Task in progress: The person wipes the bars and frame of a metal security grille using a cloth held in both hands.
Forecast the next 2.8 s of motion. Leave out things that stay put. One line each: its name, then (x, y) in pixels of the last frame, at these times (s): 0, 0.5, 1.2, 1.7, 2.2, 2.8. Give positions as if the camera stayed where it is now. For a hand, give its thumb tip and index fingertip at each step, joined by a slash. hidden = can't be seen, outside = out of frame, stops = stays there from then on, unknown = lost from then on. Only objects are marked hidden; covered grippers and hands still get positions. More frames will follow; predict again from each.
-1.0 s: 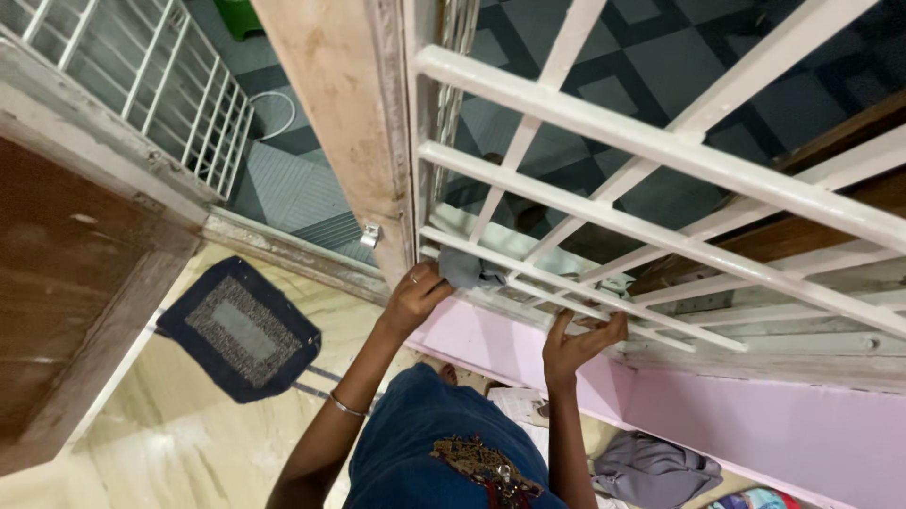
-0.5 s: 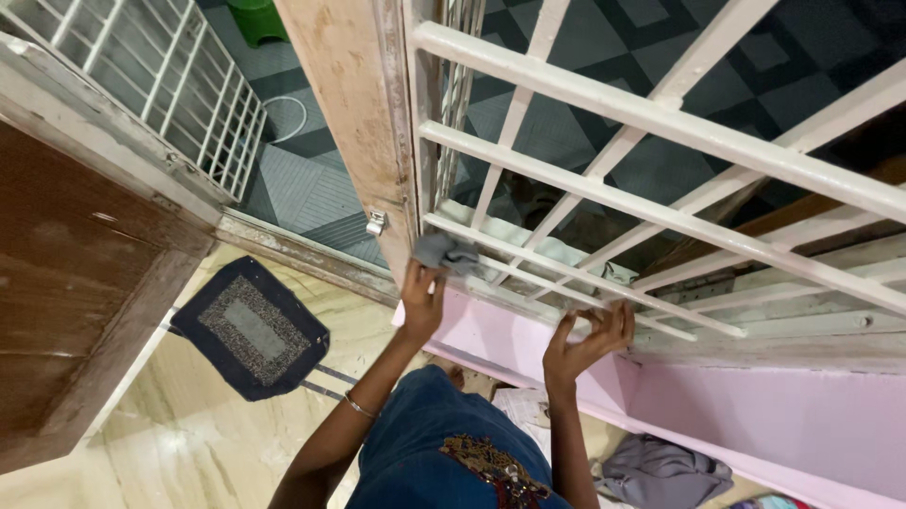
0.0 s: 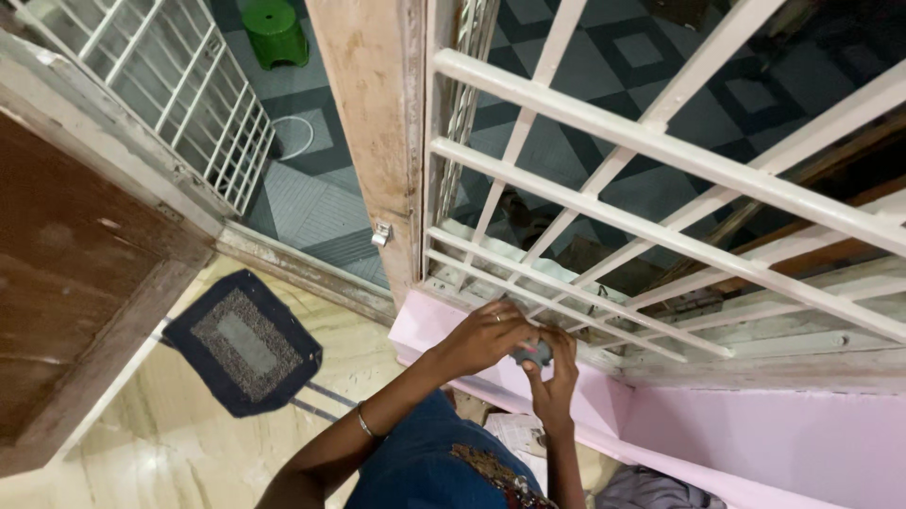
small gray cloth: (532, 352) (501, 345) (488, 359) (546, 333) (565, 333) (552, 334)
left hand: (528, 353)/(531, 340) (521, 323)/(524, 310) (498, 305)/(513, 304) (495, 301)/(504, 283) (552, 363)/(542, 330) (543, 332)/(551, 324)
right hand: (524, 359)/(539, 331) (540, 352)/(552, 333) (503, 365)/(509, 349) (579, 342)/(580, 338) (603, 333)/(593, 325) (534, 361)/(548, 326)

